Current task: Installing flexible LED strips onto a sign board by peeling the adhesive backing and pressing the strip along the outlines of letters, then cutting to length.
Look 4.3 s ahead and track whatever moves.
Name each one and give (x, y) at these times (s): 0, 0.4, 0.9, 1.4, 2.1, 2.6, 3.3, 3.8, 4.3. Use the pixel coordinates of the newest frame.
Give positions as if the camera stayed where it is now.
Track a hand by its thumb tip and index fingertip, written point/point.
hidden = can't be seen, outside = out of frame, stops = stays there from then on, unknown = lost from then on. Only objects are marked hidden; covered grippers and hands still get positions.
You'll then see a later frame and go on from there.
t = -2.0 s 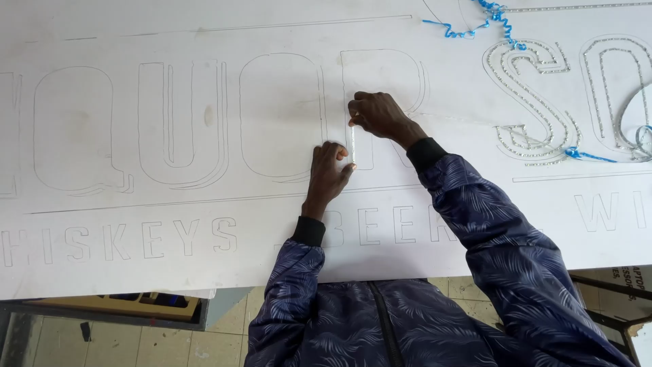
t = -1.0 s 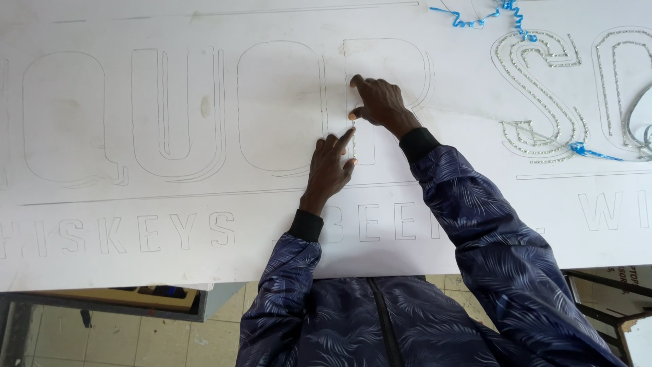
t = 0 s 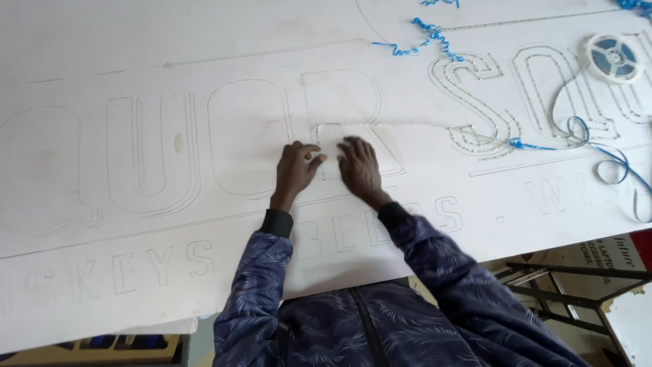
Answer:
flexible white LED strip with blue backing: (341, 124) (356, 119) (347, 109) (351, 80) (326, 69) (329, 76) stops
left hand: (324, 158)/(320, 149) (330, 118)/(323, 116) (324, 107)/(324, 112) (327, 97)/(322, 107) (318, 83)/(320, 85) (320, 85)/(314, 88) (321, 85)/(314, 89) (321, 88)/(315, 90) (319, 89)/(314, 91)
right hand: (338, 156)/(336, 144) (382, 147)/(385, 123) (373, 111)/(366, 110) (340, 93)/(334, 91) (323, 87)/(308, 74) (332, 102)/(317, 94) (329, 110)/(313, 105) (329, 118)/(313, 117) (339, 125)/(324, 119)

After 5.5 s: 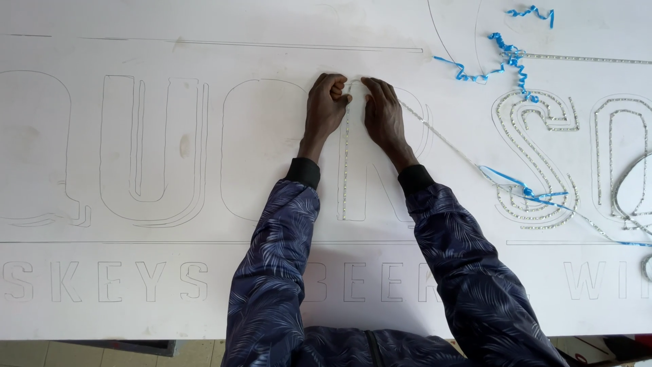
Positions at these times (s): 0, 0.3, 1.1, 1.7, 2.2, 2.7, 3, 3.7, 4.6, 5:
flexible white LED strip with blue backing: (356, 81) (356, 82) (365, 81) (371, 89) (376, 85) (379, 89) (392, 88) (397, 91) (410, 96) (409, 97)
left hand: (349, 96)/(347, 79) (347, 93)/(350, 82) (346, 93)/(353, 90) (355, 102)/(364, 92) (363, 100)/(373, 83) (371, 101)/(375, 92) (371, 99)/(376, 92) (400, 112)/(393, 94) (406, 115)/(397, 93) (403, 113)/(400, 92)
right hand: (370, 94)/(361, 78) (371, 96)/(360, 82) (368, 99)/(359, 90) (382, 97)/(378, 86) (388, 92)/(380, 88) (394, 101)/(383, 93) (411, 95)/(409, 93) (394, 112)/(404, 95) (428, 109)/(422, 101) (424, 111)/(418, 105)

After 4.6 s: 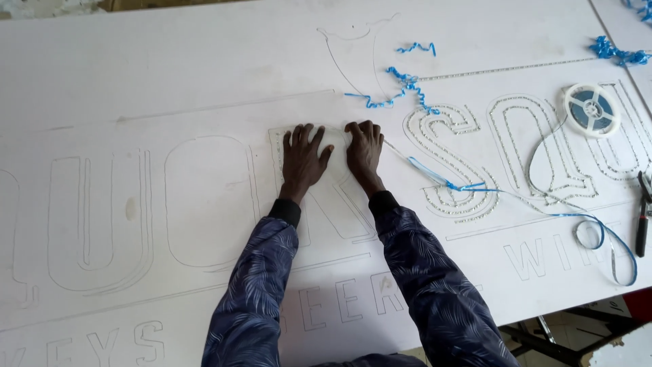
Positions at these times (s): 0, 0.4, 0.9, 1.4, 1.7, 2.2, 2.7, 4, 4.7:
flexible white LED strip with blue backing: (336, 128) (336, 129) (338, 130) (338, 134) (338, 134) (336, 133) (336, 134) (339, 150) (340, 158)
left hand: (334, 145)/(324, 128) (332, 143)/(327, 127) (332, 144)/(333, 129) (334, 143)/(337, 131) (335, 143)/(334, 130) (333, 142)/(332, 129) (333, 144)/(336, 132) stops
right hand: (356, 137)/(349, 131) (354, 139)/(346, 135) (353, 138)/(345, 132) (349, 144)/(341, 140) (348, 143)/(340, 139) (350, 141)/(342, 138) (349, 142)/(341, 139) (340, 167)/(340, 157) (342, 173)/(338, 167)

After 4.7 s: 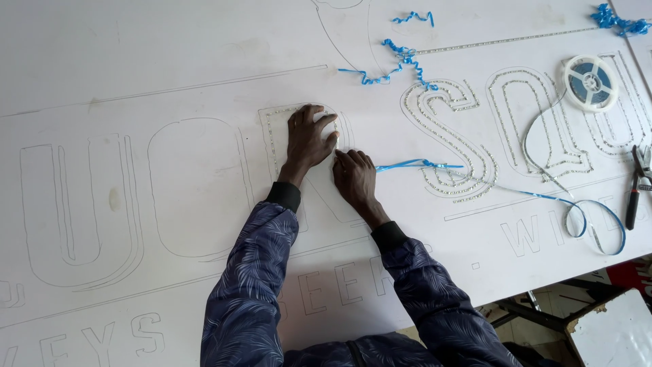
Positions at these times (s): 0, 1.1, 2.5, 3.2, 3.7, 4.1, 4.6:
flexible white LED strip with blue backing: (336, 143) (336, 183) (327, 162) (320, 168) (317, 170) (319, 179) (316, 184)
left hand: (337, 133)/(335, 117) (339, 146)/(330, 137) (318, 177)/(318, 178) (312, 174)/(308, 169) (314, 181)/(309, 170) (317, 190)/(311, 180) (314, 190)/(312, 183)
right hand: (338, 158)/(335, 152) (327, 245)/(321, 231) (348, 164)/(336, 152) (342, 172)/(326, 162) (341, 183)/(324, 167) (330, 205)/(332, 183) (310, 222)/(309, 209)

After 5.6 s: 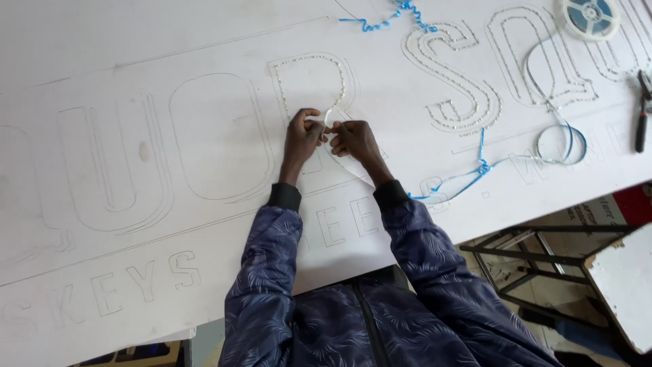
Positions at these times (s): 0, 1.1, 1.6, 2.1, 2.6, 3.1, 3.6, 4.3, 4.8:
flexible white LED strip with blue backing: (328, 120) (331, 118) (335, 112) (331, 116) (329, 122) (338, 123) stops
left hand: (321, 124)/(321, 115) (329, 126)/(332, 112) (314, 114)/(338, 114) (322, 114)/(332, 119) (328, 116)/(329, 116) stops
right hand: (332, 119)/(328, 131) (332, 125)/(329, 128) (326, 130)/(320, 122) (326, 138)/(319, 127) (333, 138)/(333, 124) (348, 138)/(347, 129) (351, 136)/(345, 129) (354, 137)/(348, 126) (364, 148)/(353, 137)

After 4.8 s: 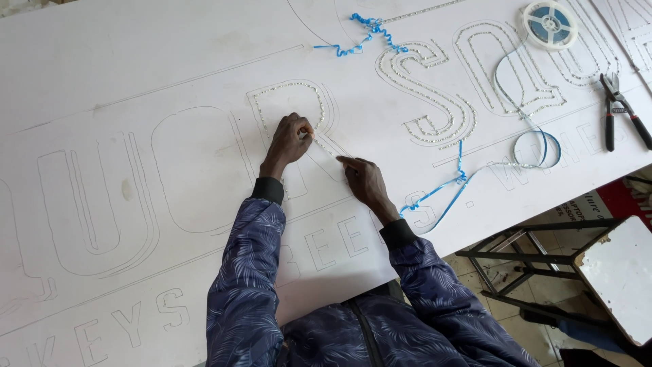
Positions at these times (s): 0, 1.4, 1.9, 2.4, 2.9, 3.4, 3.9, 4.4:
flexible white LED strip with blue backing: (325, 146) (340, 160) (339, 160) (345, 166) (366, 179) (392, 199) (396, 198) (357, 182)
left hand: (311, 138)/(311, 136) (325, 145)/(312, 136) (339, 161)/(320, 138) (346, 170)/(322, 144) (349, 167)/(320, 144) (375, 220)/(356, 205) (363, 178)/(367, 176) (361, 185)/(354, 176)
right hand: (348, 167)/(337, 157) (364, 178)/(357, 164) (366, 181)/(354, 169) (365, 181)/(361, 178) (395, 202)/(389, 198) (430, 224)/(424, 220) (434, 214)/(427, 210) (437, 164)/(435, 158)

